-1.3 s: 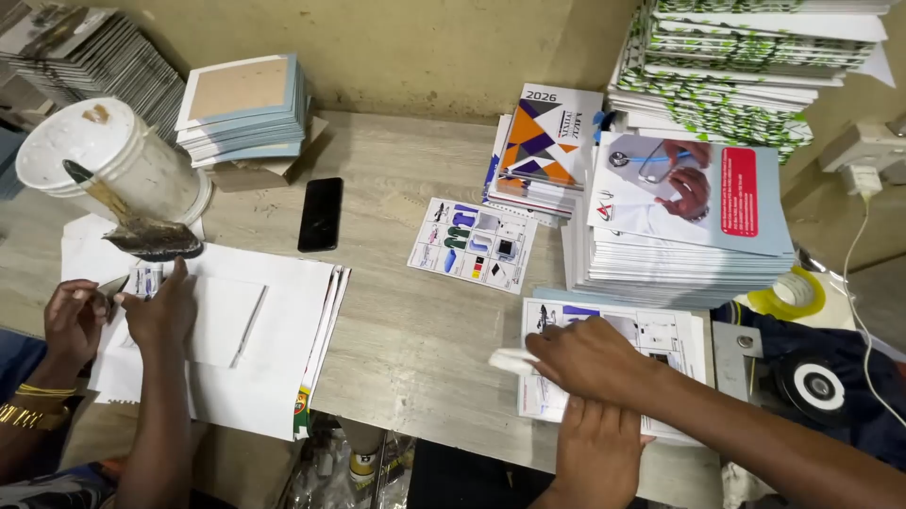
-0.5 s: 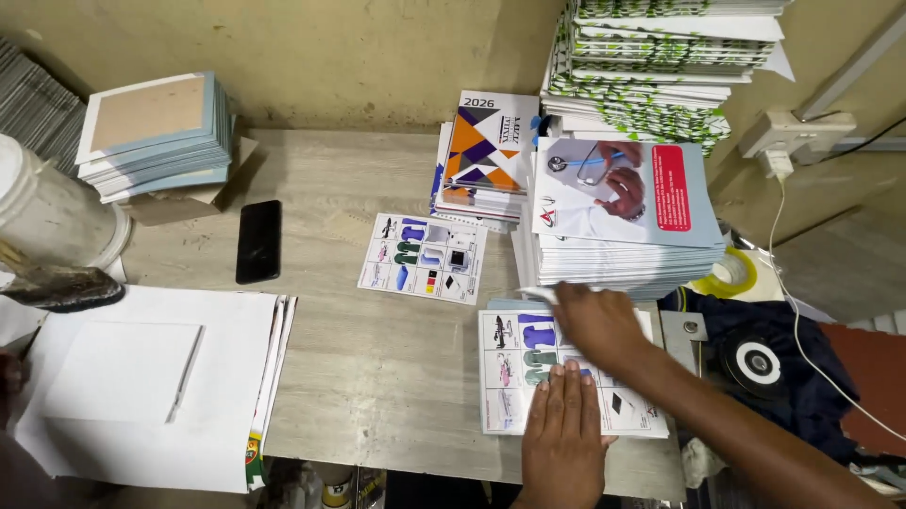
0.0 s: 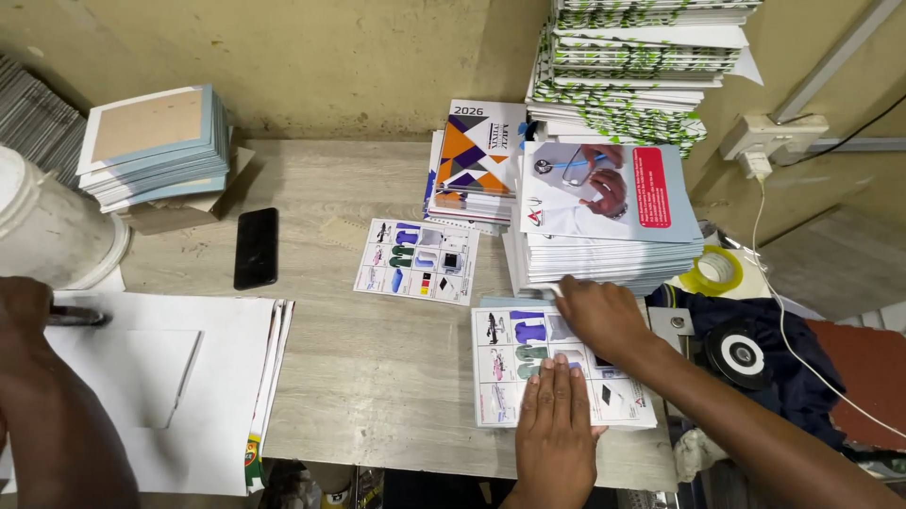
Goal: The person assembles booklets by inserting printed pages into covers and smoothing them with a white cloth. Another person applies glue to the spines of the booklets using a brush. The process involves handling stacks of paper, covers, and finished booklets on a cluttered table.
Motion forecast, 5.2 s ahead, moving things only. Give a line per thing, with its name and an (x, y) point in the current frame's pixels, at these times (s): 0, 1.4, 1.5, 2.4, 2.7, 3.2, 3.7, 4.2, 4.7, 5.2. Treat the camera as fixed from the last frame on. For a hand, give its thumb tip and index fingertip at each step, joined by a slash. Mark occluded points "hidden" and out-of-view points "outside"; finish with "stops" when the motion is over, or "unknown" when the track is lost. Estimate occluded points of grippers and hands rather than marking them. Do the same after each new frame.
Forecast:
white cloth: (552, 290) (474, 418) (506, 405) (625, 310) (533, 331) (608, 293) (615, 287) (623, 301) (517, 374) (594, 326)
left hand: (608, 423)/(577, 368) (503, 316)/(490, 292) (506, 318)/(492, 291) (500, 312)/(489, 287) (498, 315)/(491, 291) (499, 314)/(491, 288) (500, 314)/(491, 288) (499, 315)/(487, 287) (492, 318)/(494, 293) (492, 318)/(491, 293)
right hand: (559, 300)/(574, 298) (460, 433)/(481, 432) (505, 422)/(519, 431) (608, 341)/(625, 351) (542, 339)/(553, 346) (614, 312)/(620, 326) (619, 303)/(635, 322) (619, 321)/(631, 345) (538, 386)/(538, 392) (600, 353)/(603, 325)

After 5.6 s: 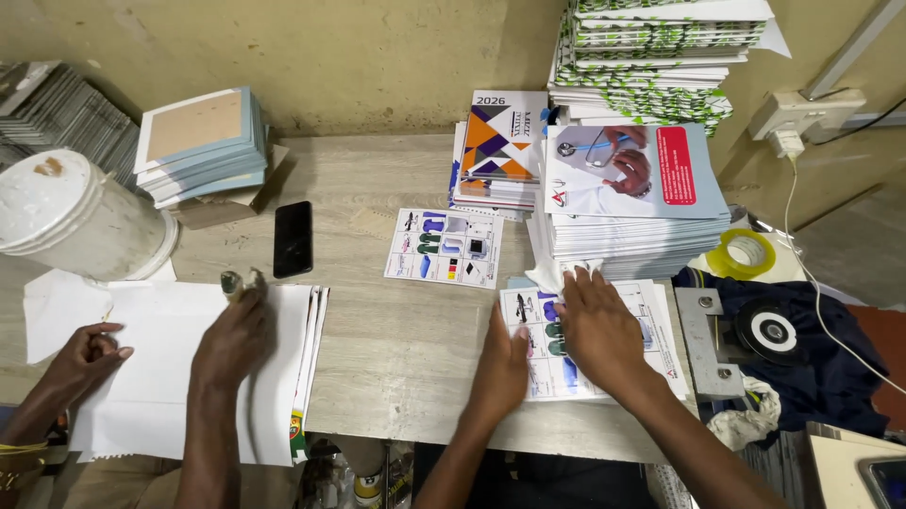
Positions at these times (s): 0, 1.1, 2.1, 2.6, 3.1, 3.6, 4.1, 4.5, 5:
white cloth: (555, 276) (727, 427) hidden hidden hidden (625, 449) (675, 455) (675, 505) (676, 372)
AMSL cover with printed lining: (587, 341) (591, 400) (404, 333) (447, 244) stops
stack of blue-edged cardboard covers: hidden (591, 336) (591, 336) (591, 336) (591, 336) (591, 336) (593, 343) (585, 387) (586, 395)
left hand: (523, 326)/(511, 296) (492, 376)/(489, 370) (372, 368)/(357, 344) (429, 265)/(429, 260) (420, 264)/(390, 257) (396, 262)/(372, 261) (512, 349)/(503, 321) (502, 396)/(491, 362) (482, 399)/(487, 366)
right hand: (554, 312)/(565, 283) (700, 419)/(716, 388) (477, 415)/(457, 380) (506, 442)/(495, 436) (509, 427)/(493, 425) (620, 432)/(607, 412) (678, 374)/(669, 368) (669, 420)/(660, 408) (689, 339)/(678, 336)

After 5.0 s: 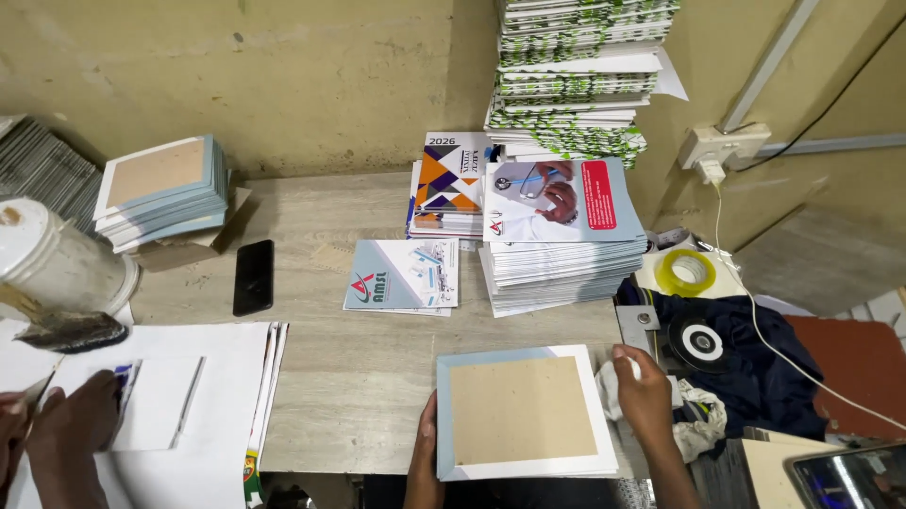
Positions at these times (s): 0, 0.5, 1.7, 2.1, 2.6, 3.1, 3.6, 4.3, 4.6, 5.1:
printed product sheet: (125, 385) hidden (332, 370) (311, 372) (394, 439) (427, 488) (451, 507) (507, 401) (506, 377) (484, 346)
left hand: (426, 422)/(436, 391) (433, 430)/(428, 388) (378, 364)/(348, 342) (353, 364)/(352, 350) (378, 463)/(396, 436) (431, 495)/(450, 477) (436, 487)/(439, 484) (437, 355)/(432, 371) (439, 356)/(435, 372) (441, 356)/(440, 354)
right hand: (620, 353)/(614, 350) (598, 433)/(601, 380) (621, 466)/(622, 429) unknown

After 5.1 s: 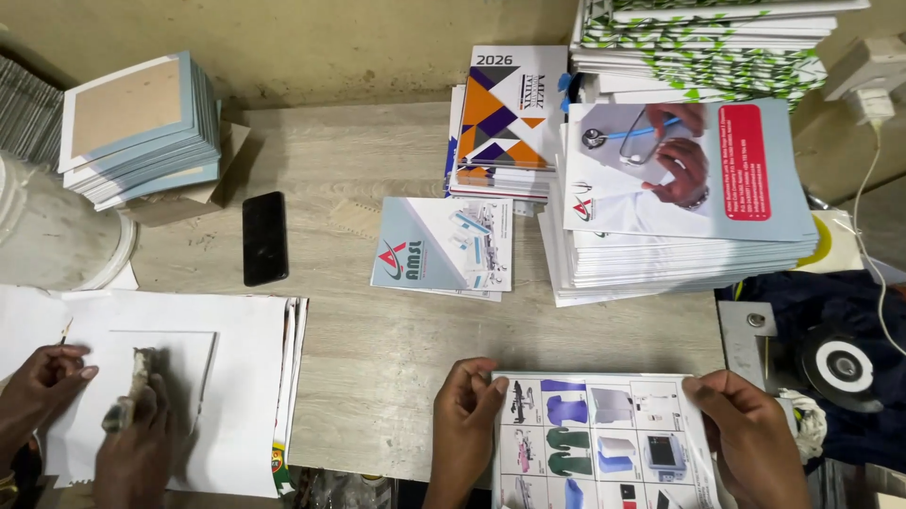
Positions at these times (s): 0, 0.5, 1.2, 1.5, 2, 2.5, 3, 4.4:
white cloth: (732, 468) (732, 468) (732, 468) (732, 468) (732, 468) (732, 468) (732, 468) (670, 444)
left hand: (502, 380)/(499, 372) (499, 376)/(499, 377) (498, 377)/(499, 379) (497, 377)/(499, 379) (496, 379)/(498, 377) (493, 380)/(498, 376) (661, 495)/(641, 424) outside/(619, 472)
right hand: (692, 383)/(695, 407) (689, 381)/(701, 398) (686, 386)/(680, 379) (686, 385)/(680, 376) (684, 382)/(678, 378) (682, 381)/(676, 379) (680, 483)/(696, 415) (477, 402)/(497, 393)

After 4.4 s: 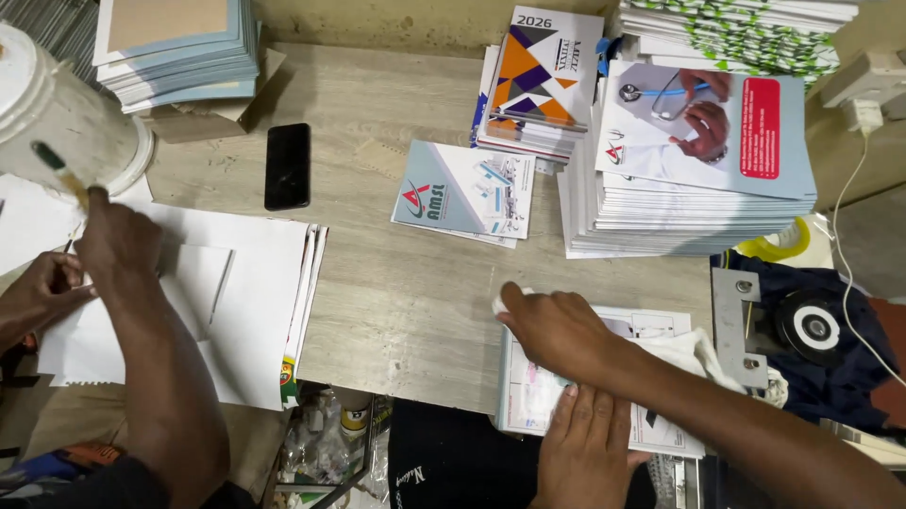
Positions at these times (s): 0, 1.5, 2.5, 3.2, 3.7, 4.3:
white cloth: (679, 353) (660, 335) (684, 378) (669, 432) (496, 414) (503, 388)
left hand: (649, 459)/(622, 391) (441, 388)/(412, 336) (647, 465)/(616, 384) (607, 426)/(599, 353) (539, 303)/(545, 316) (529, 294)/(541, 312)
right hand: (501, 319)/(519, 314) (535, 302)/(554, 312) (668, 398)/(669, 400) (659, 444)/(672, 453) (495, 436)/(507, 444) (499, 404)/(517, 420)

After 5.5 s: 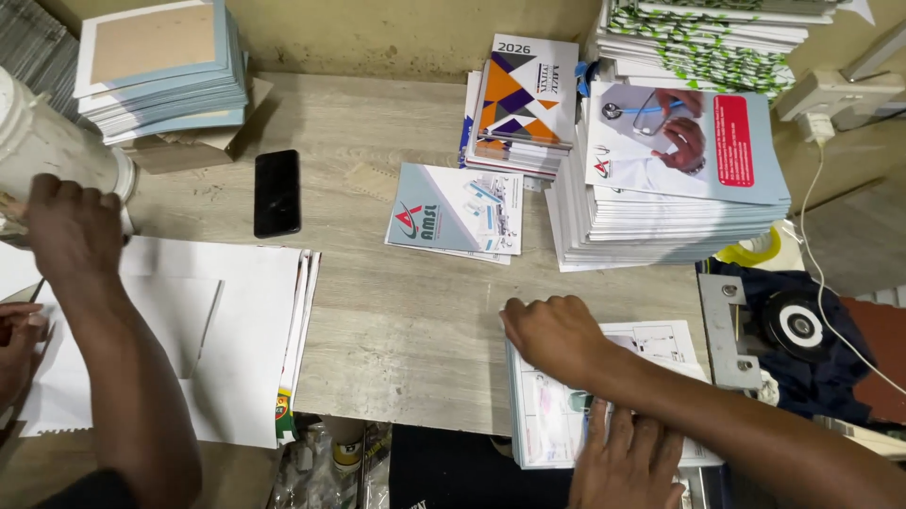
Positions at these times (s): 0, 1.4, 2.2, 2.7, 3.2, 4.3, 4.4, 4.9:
white cloth: hidden (668, 314) (697, 434) (681, 430) (622, 471) (700, 313) stops
stack of blue-edged cardboard covers: (609, 394) (599, 393) (614, 397) (613, 397) (616, 396) (612, 392) (613, 396) (589, 446)
printed product sheet: (612, 393) (607, 390) (623, 394) (622, 396) (622, 395) (619, 394) (620, 398) (588, 416)
left hand: (678, 489)/(675, 415) (685, 478)/(655, 389) (551, 320)/(548, 302) (545, 319)/(542, 343) (529, 316)/(547, 336) (572, 368)/(510, 319) (575, 371)/(509, 320) (496, 361)/(495, 333)
right hand: (513, 317)/(533, 331) (664, 318)/(671, 342) (577, 428)/(586, 443) (668, 434)/(673, 470) (508, 446)/(526, 472) (693, 373)/(698, 342) (690, 380)/(703, 344) (685, 408)/(699, 345)

